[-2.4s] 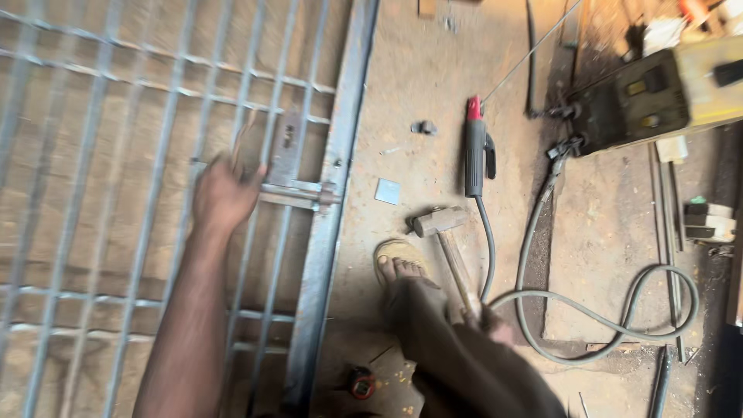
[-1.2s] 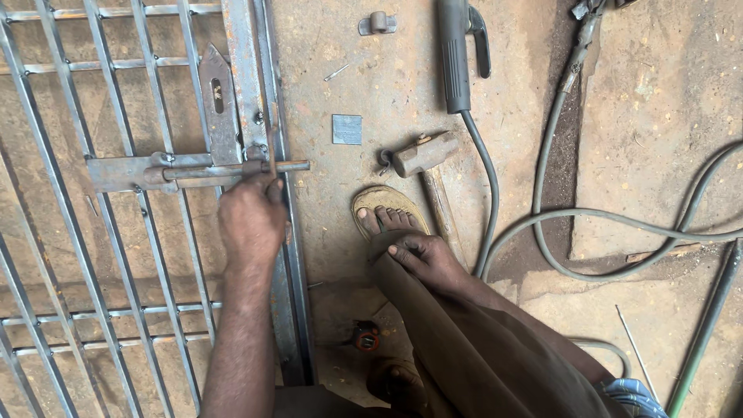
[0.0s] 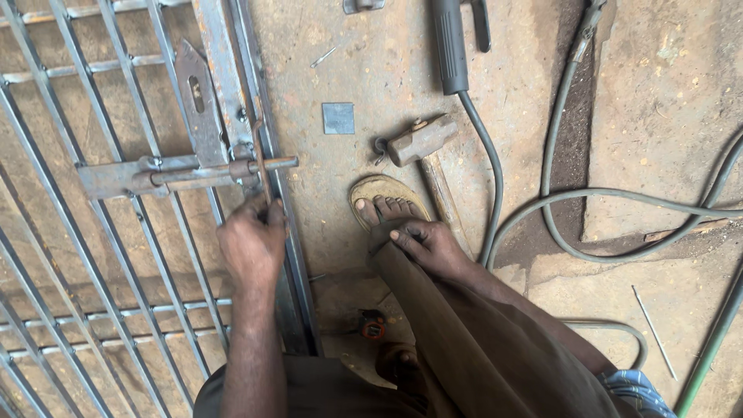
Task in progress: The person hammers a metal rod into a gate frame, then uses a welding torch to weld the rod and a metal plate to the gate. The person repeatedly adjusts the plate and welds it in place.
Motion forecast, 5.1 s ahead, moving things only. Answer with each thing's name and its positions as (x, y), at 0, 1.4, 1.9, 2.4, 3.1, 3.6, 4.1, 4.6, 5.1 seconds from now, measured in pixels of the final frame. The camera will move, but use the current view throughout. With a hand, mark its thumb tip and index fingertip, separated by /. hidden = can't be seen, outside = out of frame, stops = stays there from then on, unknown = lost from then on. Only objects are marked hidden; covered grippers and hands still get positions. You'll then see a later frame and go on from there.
bent metal rod: (262, 172) (348, 156) (368, 127) (371, 125) (365, 123) (367, 139) (363, 135) (376, 141) (367, 127)
wooden-handled sledge hammer: (432, 172) (435, 175) (457, 124) (441, 72) (413, 58) (426, 126) (446, 149) (446, 149) (442, 171)
left hand: (276, 203)/(266, 194) (353, 179)/(360, 184) (369, 140)/(374, 158) (374, 145)/(376, 163) (372, 147)/(374, 164) (372, 153)/(368, 168) (370, 186)/(365, 177) (345, 170)/(339, 156) (357, 167)/(351, 155)
right hand: (395, 237)/(395, 239) (442, 220)/(442, 226) (453, 181)/(478, 153) (423, 134)/(445, 106) (421, 131)/(433, 98) (431, 171)/(452, 145) (365, 186)/(364, 149) (388, 149)/(369, 135) (439, 218)/(462, 184)

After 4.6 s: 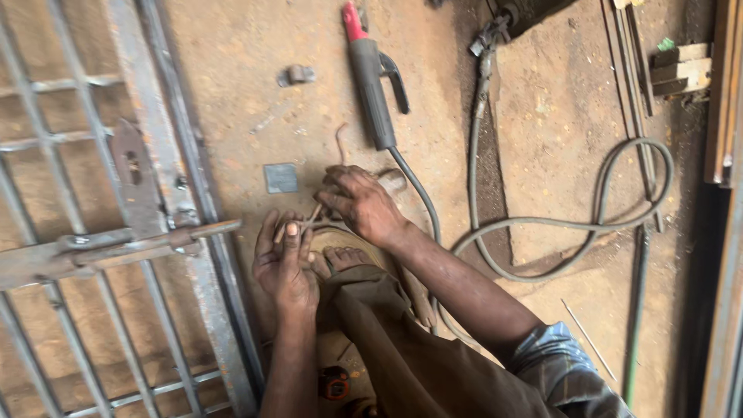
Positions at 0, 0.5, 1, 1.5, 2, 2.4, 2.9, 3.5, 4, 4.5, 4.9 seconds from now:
bent metal rod: (323, 200) (312, 187) (309, 191) (301, 190) (300, 189) (290, 209) (339, 163) (322, 172) (219, 261) (206, 234) (202, 231)
wooden-handled sledge hammer: (392, 195) (385, 220) (377, 211) (356, 160) (350, 173) (372, 200) (385, 212) (384, 220) (394, 219) (397, 225) (398, 224)
left hand: (296, 228)/(289, 216) (307, 225)/(300, 214) (300, 227)/(296, 220) (296, 224)/(294, 219) (295, 229)/(292, 223) (303, 217)/(297, 217) (315, 203)/(304, 191) (314, 202)/(311, 201) (238, 307)/(228, 296) (231, 277)/(224, 277) (224, 277)/(216, 275)
right hand: (334, 205)/(315, 195) (388, 263)/(403, 229) (389, 262)/(398, 250) (375, 218)/(390, 176) (361, 212)/(382, 170) (381, 238)/(396, 202) (395, 253)/(406, 219) (397, 261)/(406, 228) (405, 259)/(413, 225) (402, 264)/(406, 230) (403, 265)/(406, 231)

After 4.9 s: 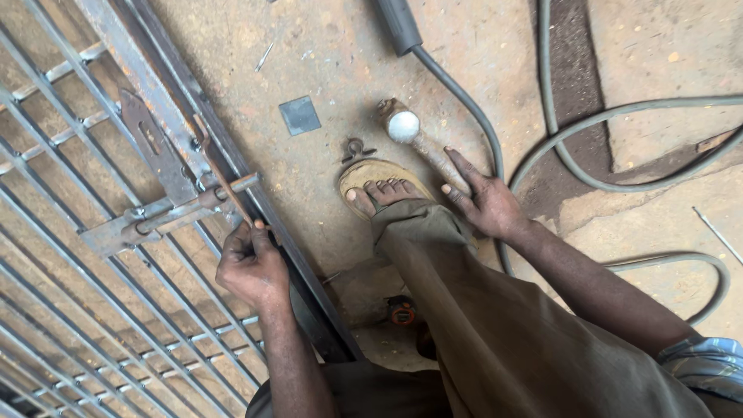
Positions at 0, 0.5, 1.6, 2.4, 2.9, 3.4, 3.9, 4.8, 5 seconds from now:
bent metal rod: (228, 186) (228, 188) (221, 179) (226, 182) (223, 181) (229, 208) (255, 202) (324, 112) (330, 118)
wooden-handled sledge hammer: (427, 149) (429, 150) (426, 150) (429, 148) (429, 146) (430, 143) (491, 154) (490, 152) (473, 155)
left hand: (257, 226)/(251, 224) (255, 222)/(250, 222) (252, 222)/(246, 220) (253, 221)/(250, 223) (252, 221)/(249, 222) (258, 216)/(255, 210) (311, 190)/(311, 188) (314, 138)/(314, 143) (313, 134)/(320, 156)
right hand: (447, 191)/(452, 148) (445, 189)/(453, 147) (443, 189)/(449, 147) (447, 188)/(452, 147) (448, 187)/(452, 144) (447, 184)/(452, 142) (496, 201)/(514, 159) (488, 189)/(511, 177) (471, 194)/(483, 187)

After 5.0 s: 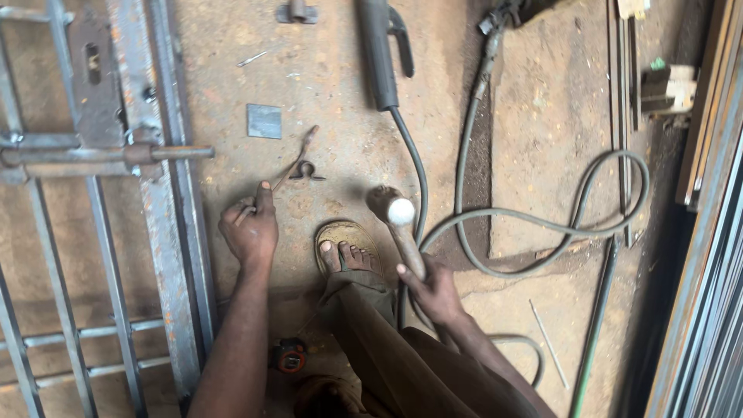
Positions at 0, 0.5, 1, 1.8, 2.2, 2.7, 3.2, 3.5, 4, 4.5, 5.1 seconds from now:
bent metal rod: (286, 174) (278, 169) (278, 165) (274, 149) (285, 185) (300, 238) (252, 189) (242, 187) (246, 180) (238, 180) (249, 187)
wooden-handled sledge hammer: (404, 238) (338, 171) (350, 168) (360, 158) (356, 190) (369, 230) (375, 195) (369, 196) (376, 194) (370, 195) (369, 200)
left hand: (264, 185)/(263, 208) (257, 177)/(259, 201) (255, 171)/(262, 195) (250, 161)/(252, 182) (233, 191)/(229, 207) (272, 172)/(267, 162) (244, 229)/(234, 210) (238, 221)/(230, 209) (241, 214)/(233, 209) (235, 218)/(225, 214) (245, 221)/(239, 219)
right hand: (401, 271)/(406, 267) (341, 200)/(352, 159) (357, 205)/(372, 170) (362, 195)/(378, 165) (369, 159)/(386, 124) (385, 177)/(396, 146) (380, 231)/(392, 198) (379, 234)/(388, 200) (385, 232)/(392, 197) (377, 232)/(385, 198) (376, 237)/(385, 203)

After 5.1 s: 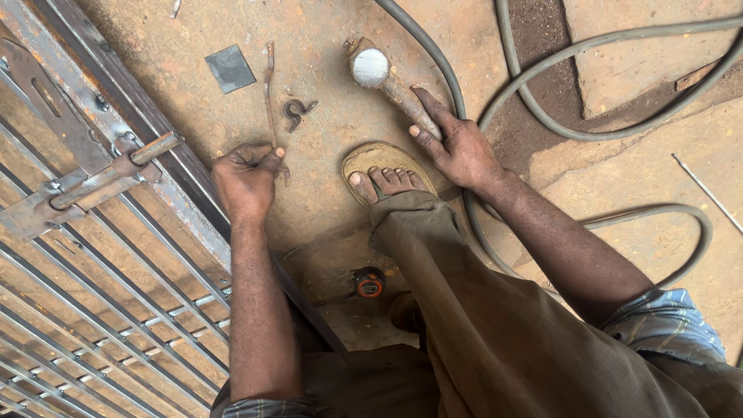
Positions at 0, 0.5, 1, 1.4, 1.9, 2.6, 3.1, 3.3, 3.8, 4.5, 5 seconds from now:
bent metal rod: (271, 116) (279, 114) (315, 90) (309, 84) (305, 77) (280, 76) (260, 76) (270, 70) (313, 88) (312, 92) (303, 96)
wooden-handled sledge hammer: (396, 91) (397, 94) (447, 130) (442, 129) outside (448, 101) (453, 105) (452, 104) (432, 91) (427, 76) (414, 90)
left hand: (279, 151)/(273, 150) (289, 154)/(275, 137) (306, 124)/(308, 112) (299, 112)/(293, 103) (293, 119)/(296, 110) (320, 126)/(323, 133) (263, 109)/(258, 109) (282, 113)/(261, 109) (311, 124)/(307, 118) (311, 134)/(303, 122) (298, 130)/(290, 123)
right hand: (413, 133)/(420, 88) (414, 139)/(419, 92) (454, 165)/(467, 125) (446, 168)/(463, 121) (356, 68)/(386, 10) (451, 140)/(471, 96) (457, 143)/(474, 98) (455, 147)/(475, 99) (442, 146)/(459, 92) (438, 137)/(455, 68) (425, 138)/(432, 71)

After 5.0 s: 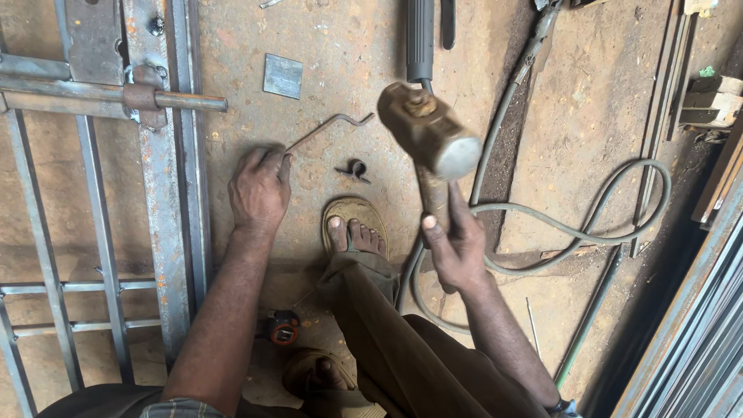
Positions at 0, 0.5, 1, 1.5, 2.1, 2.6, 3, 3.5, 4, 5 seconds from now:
bent metal rod: (308, 136) (308, 136) (318, 156) (313, 149) (296, 153) (312, 157) (305, 157) (304, 144) (293, 142) (257, 143)
wooden-handled sledge hammer: (432, 180) (425, 148) (426, 175) (367, 138) (398, 146) (422, 206) (383, 229) (336, 213) (387, 195) (376, 106)
left hand: (287, 160)/(281, 151) (292, 161)/(284, 146) (302, 187)/(295, 172) (291, 188)/(291, 172) (255, 186)/(258, 161) (289, 202)/(285, 190) (255, 188)/(247, 179) (256, 192)/(255, 184) (268, 186)/(256, 172) (253, 191)/(249, 183)
right hand: (427, 217)/(449, 174) (422, 192)/(443, 152) (424, 216)/(442, 180) (377, 174)/(396, 131) (400, 192)/(420, 162) (420, 239)/(436, 208) (392, 263)/(400, 224) (344, 243)/(347, 198) (383, 242)/(403, 201) (379, 156)/(396, 128)

